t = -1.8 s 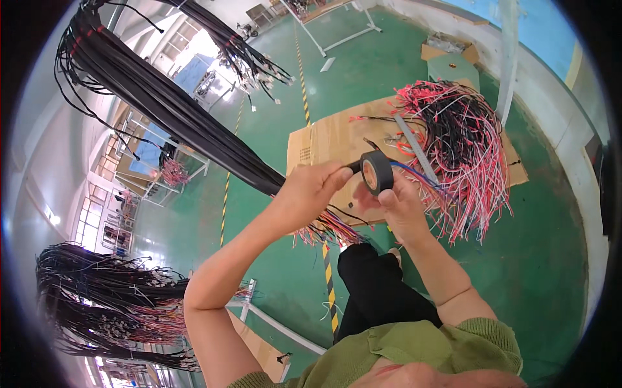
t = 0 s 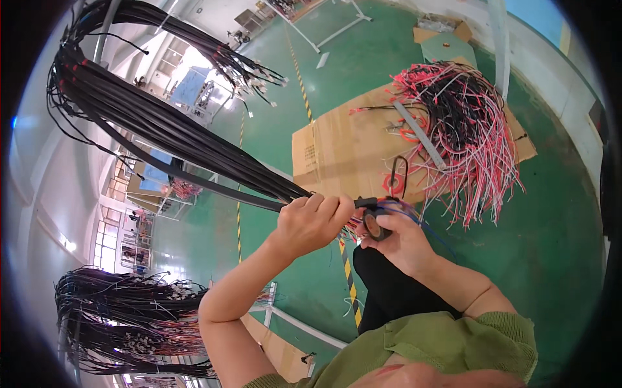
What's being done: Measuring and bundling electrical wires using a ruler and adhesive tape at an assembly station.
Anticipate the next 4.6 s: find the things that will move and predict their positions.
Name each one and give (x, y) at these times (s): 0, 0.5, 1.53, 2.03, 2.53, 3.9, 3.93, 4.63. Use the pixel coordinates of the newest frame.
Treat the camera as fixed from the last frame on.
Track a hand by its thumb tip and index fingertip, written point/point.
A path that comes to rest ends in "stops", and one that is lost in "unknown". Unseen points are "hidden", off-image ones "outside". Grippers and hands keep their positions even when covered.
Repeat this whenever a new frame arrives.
black tape roll: (375, 225) (373, 227) (363, 177) (353, 178) (364, 169) (363, 218) (365, 219) (359, 219)
black-sleeved wire harness: (248, 199) (263, 202) (266, 201) (259, 201) (266, 198) (272, 200) (273, 199) (275, 192)
left hand: (339, 206)/(338, 203) (351, 212)/(343, 209) (363, 197)/(342, 208) (352, 190)/(331, 215) (359, 202)/(364, 181) (355, 203)/(357, 198) (357, 203)/(358, 198) (349, 220)/(359, 204)
right hand: (380, 216)/(362, 209) (369, 206)/(363, 209) (376, 217)/(373, 207) (392, 200)/(392, 172) (391, 192)/(390, 191) (375, 235)/(369, 219) (371, 227)/(363, 210) (429, 133)/(433, 132)

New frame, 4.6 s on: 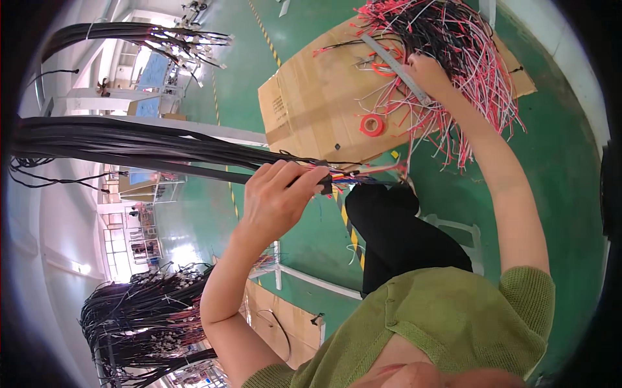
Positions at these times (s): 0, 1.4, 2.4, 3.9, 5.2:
black tape roll: (326, 184) (324, 197) (320, 189) (344, 217) (343, 192)
steel ruler: (396, 68) (385, 199) (407, 80) stops
black-sleeved wire harness: (222, 176) (213, 199) (212, 210) (220, 221) (225, 217)
left hand: (315, 186)/(322, 167) (309, 228)/(319, 205) (308, 212)/(302, 198) (320, 232)/(310, 224) (331, 214)/(312, 211)
right hand: (405, 64)/(410, 62) (453, 183)/(444, 179) (406, 193)/(395, 174) (362, 214)/(354, 211) (364, 187)/(357, 180)

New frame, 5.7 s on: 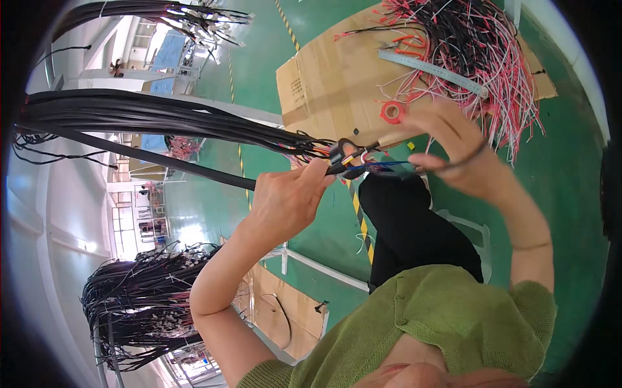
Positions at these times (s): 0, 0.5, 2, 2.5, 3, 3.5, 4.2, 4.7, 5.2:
black tape roll: (342, 152) (352, 152) (347, 140) (387, 164) (394, 161) (361, 149) (363, 170) (372, 178) (368, 171)
steel ruler: (433, 71) (433, 71) (433, 71) (433, 71) (433, 71) (433, 71) (407, 138) (410, 155) (406, 124)
black-sleeved wire harness: (228, 178) (233, 177) (230, 170) (238, 159) (242, 151) (234, 158) (234, 167) (232, 163) (227, 162)
left hand: (331, 179)/(315, 180) (336, 181)/(319, 180) (341, 177)/(331, 176) (349, 158)/(337, 157) (351, 147)/(335, 153) (333, 150)/(320, 157) (332, 179)/(317, 183) (333, 185)/(320, 183) (323, 176)/(311, 178)
right hand: (413, 162)/(414, 141) (371, 200)/(366, 174) (351, 179)/(328, 124) (385, 180)/(366, 145) (392, 199)/(378, 135) (451, 106)/(450, 109) (479, 118)/(474, 111) (482, 143)/(478, 137) (474, 126)/(468, 119)

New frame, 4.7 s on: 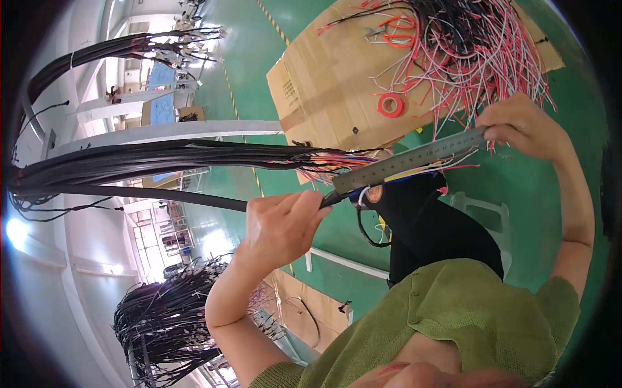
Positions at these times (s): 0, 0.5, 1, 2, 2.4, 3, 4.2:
black tape roll: (368, 195) (363, 187) (354, 148) (356, 156) (357, 161) hidden (352, 172)
steel ruler: (410, 159) (402, 123) (417, 34) stops
black-sleeved wire harness: (221, 203) (215, 203) (215, 191) (221, 198) (224, 194) (221, 199) (224, 194)
left hand: (328, 207)/(312, 208) (316, 201)/(303, 204) (314, 164)/(301, 172) (320, 163)/(307, 171) (320, 167)/(306, 173) (316, 183)/(307, 187) (321, 182)/(306, 186)
right hand: (489, 137)/(484, 130) (479, 117)/(471, 110) (398, 175)/(391, 160) (310, 188)/(312, 197) (316, 188)/(314, 195) (341, 183)/(331, 168) (352, 183)/(335, 151)

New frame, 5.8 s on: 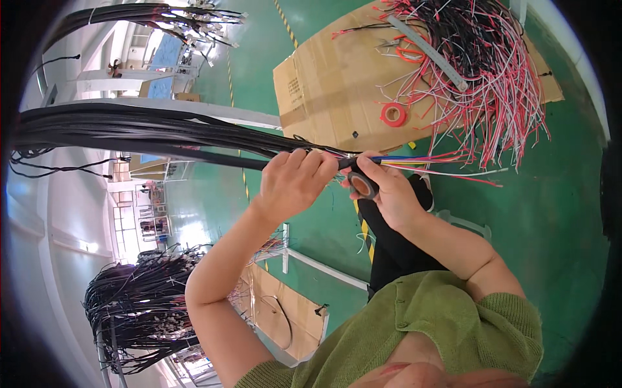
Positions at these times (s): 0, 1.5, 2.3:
black tape roll: (363, 185) (348, 134) (364, 137)
black-sleeved wire harness: (237, 162) (234, 177) (232, 175)
right hand: (363, 158)/(351, 163) (376, 194)/(357, 168) (418, 173)/(375, 144)

